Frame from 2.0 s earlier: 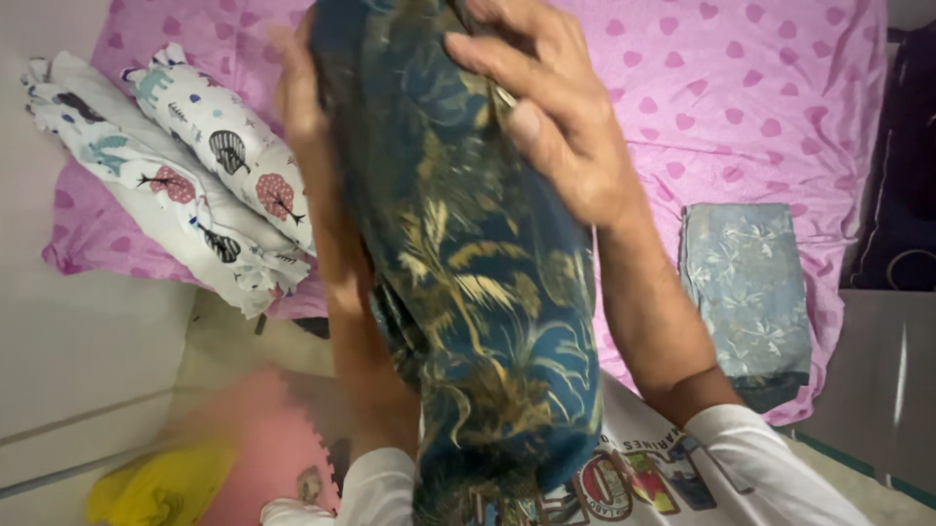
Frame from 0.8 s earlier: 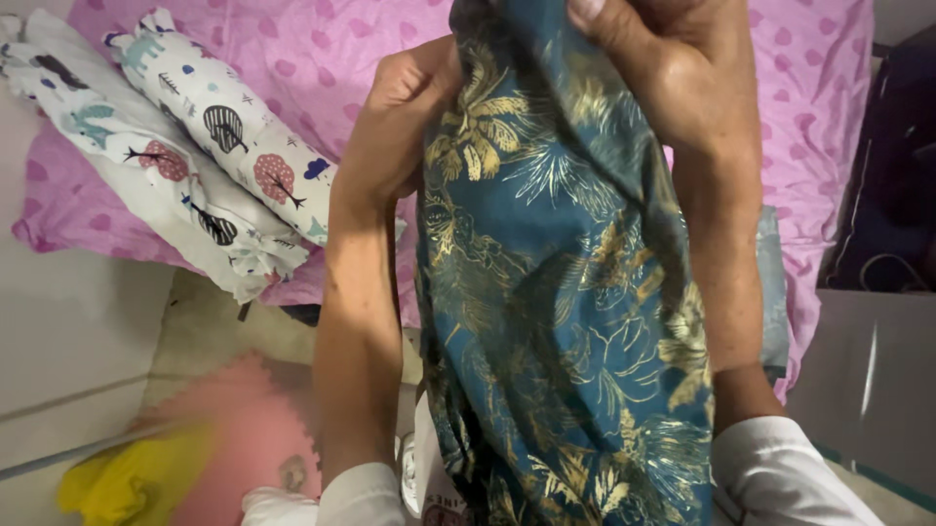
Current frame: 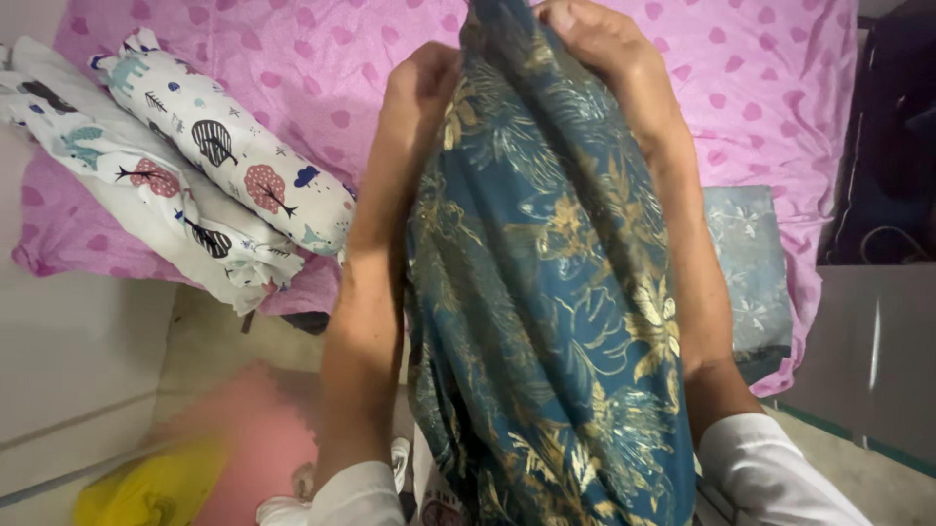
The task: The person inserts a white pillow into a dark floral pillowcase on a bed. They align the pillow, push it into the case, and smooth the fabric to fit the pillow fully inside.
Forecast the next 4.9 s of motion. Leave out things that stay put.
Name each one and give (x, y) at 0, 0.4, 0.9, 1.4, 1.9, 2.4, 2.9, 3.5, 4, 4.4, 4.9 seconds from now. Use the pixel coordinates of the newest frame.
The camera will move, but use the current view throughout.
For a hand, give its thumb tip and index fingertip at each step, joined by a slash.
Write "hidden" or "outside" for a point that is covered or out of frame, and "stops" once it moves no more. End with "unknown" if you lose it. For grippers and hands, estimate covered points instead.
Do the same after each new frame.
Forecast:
pillow in dark floral pillowcase: (544, 278) (540, 276) (552, 271) (630, 277) (643, 333) (646, 332) (693, 313) (736, 326) (759, 272) (768, 265) (809, 255)
left hand: (458, 64)/(466, 73) (406, 57)/(435, 38) (429, 102)/(439, 96) (505, 78)/(504, 83) (545, 183)/(546, 174) (537, 72)/(554, 59) (536, 118)/(546, 117) (534, 140)/(552, 154) (573, 210)/(583, 204) (609, 258)/(589, 243) (586, 246)/(573, 239)
right hand: (553, 43)/(532, 37) (505, 94)/(499, 74) (576, 161)/(572, 60) (655, 180)/(658, 82) (633, 269)/(646, 136) (663, 233)/(615, 132) (698, 267)/(675, 143) (645, 217)/(682, 158) (744, 245)/(766, 197) (826, 278)/(832, 197) (701, 265)/(772, 243)

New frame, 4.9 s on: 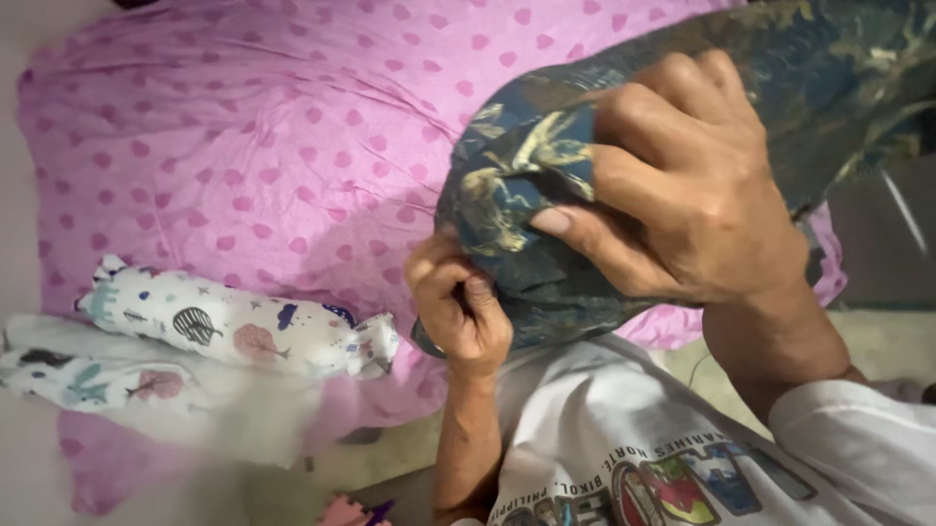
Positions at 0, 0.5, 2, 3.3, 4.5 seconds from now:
pillow in dark floral pillowcase: (643, 168) (649, 169) (557, 195) (636, 189) (560, 185)
left hand: (487, 264)/(473, 265) (451, 287)/(446, 286) (450, 225)/(448, 210) (444, 259)/(437, 238) (394, 251)/(380, 232)
right hand: (548, 234)/(593, 182) (523, 235)/(577, 205) (457, 215)/(427, 168) (504, 291)/(512, 200) (574, 235)/(577, 231)

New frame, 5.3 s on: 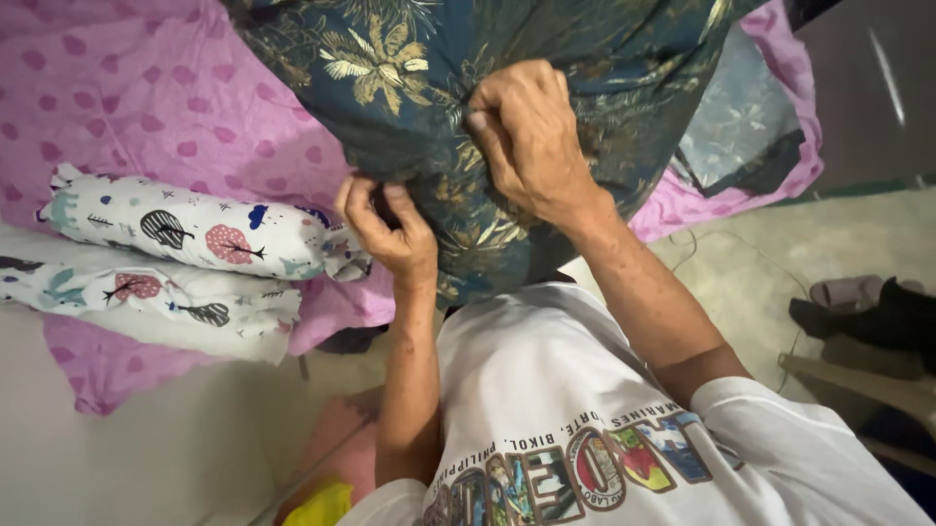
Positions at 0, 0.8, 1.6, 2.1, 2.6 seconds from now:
pillow in dark floral pillowcase: (497, 102) (476, 81) (472, 64) (488, 70) (460, 88)
left hand: (392, 180)/(365, 169) (350, 180)/(344, 184) (345, 159)/(349, 157) (390, 212)/(388, 213) (370, 249)/(369, 237)
right hand: (475, 115)/(480, 104) (444, 170)/(450, 158) (404, 191)/(409, 134) (421, 184)/(417, 174) (591, 97)/(643, 29)

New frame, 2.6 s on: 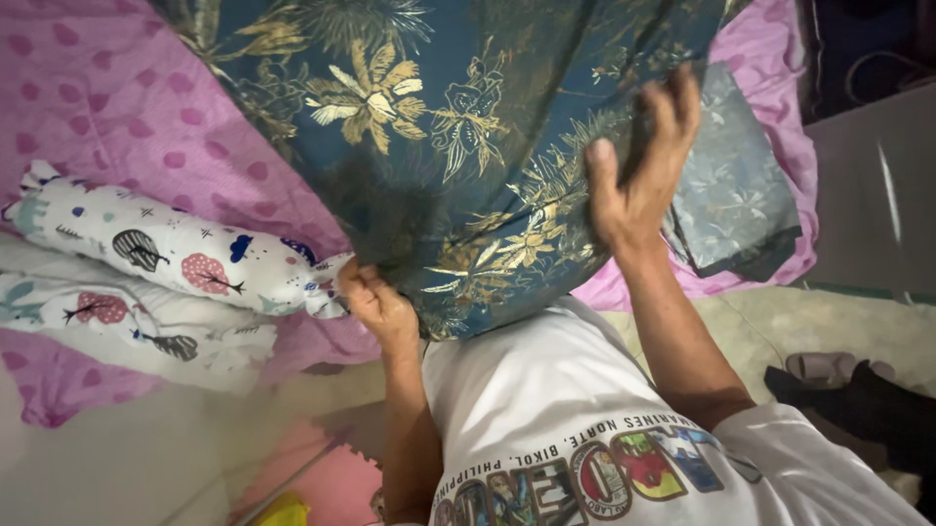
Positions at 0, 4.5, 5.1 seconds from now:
pillow in dark floral pillowcase: (475, 124) (360, 201) (379, 275)
right hand: (598, 145)/(650, 90) (580, 139)/(585, 105) (570, 155)/(571, 104)

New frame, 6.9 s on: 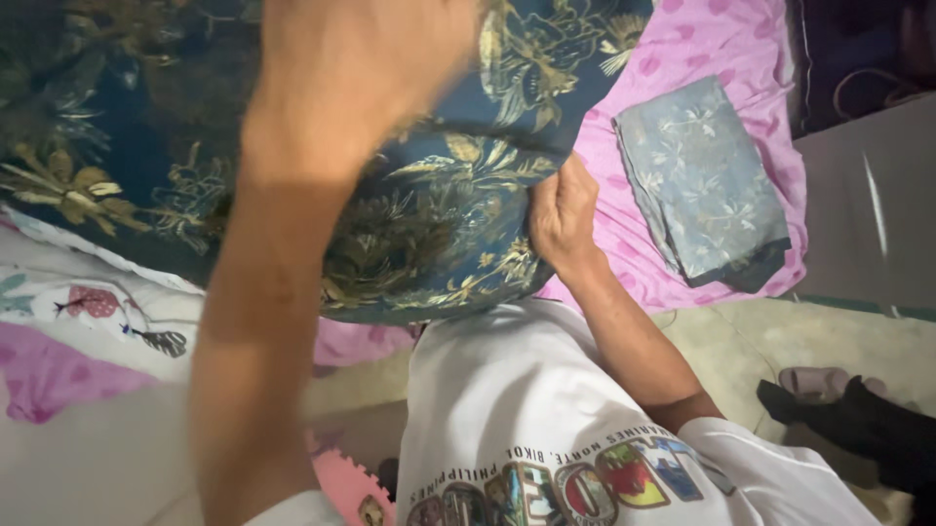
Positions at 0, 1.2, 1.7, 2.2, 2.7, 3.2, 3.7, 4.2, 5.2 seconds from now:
pillow in dark floral pillowcase: (322, 146) (327, 145) (336, 138) (363, 129) (381, 123) (373, 130) (362, 138) (341, 136) (391, 143)
right hand: (544, 160)/(532, 143) (539, 172)/(530, 174) (540, 169)/(536, 174) (537, 174)/(541, 188) (516, 166)/(534, 189) (490, 217)/(519, 166) (535, 175)/(537, 150) (496, 210)/(484, 189) (498, 151)/(495, 157)

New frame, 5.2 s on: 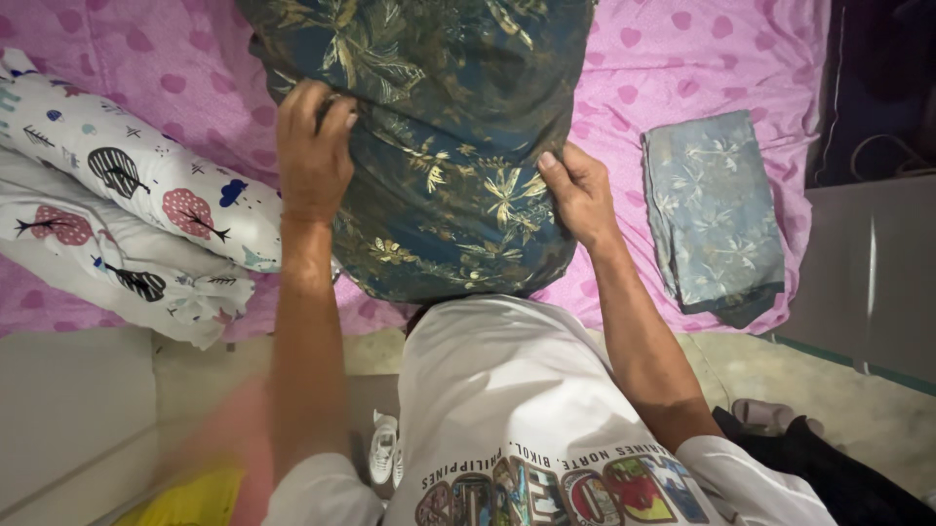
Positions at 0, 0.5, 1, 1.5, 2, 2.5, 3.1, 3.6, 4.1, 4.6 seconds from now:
pillow in dark floral pillowcase: (439, 124) (447, 119) (467, 115) (489, 118) (508, 119) (520, 125) (513, 128) (483, 129) (501, 120) (463, 108)
left hand: (348, 114)/(348, 99) (373, 147)/(382, 132) (451, 168)/(448, 153) (410, 155)/(410, 150) (422, 155)/(418, 138) (419, 114)/(412, 99) (446, 123)/(442, 108) (446, 152)/(445, 145) (489, 184)/(485, 180) (544, 143)/(549, 140)
right hand: (545, 155)/(539, 161) (573, 137)/(570, 133) (476, 159)/(474, 146) (516, 147)/(521, 120) (495, 175)/(484, 164) (523, 151)/(518, 144) (616, 99)/(615, 76) (483, 175)/(545, 92) (513, 196)/(562, 115) (562, 140)/(559, 105)

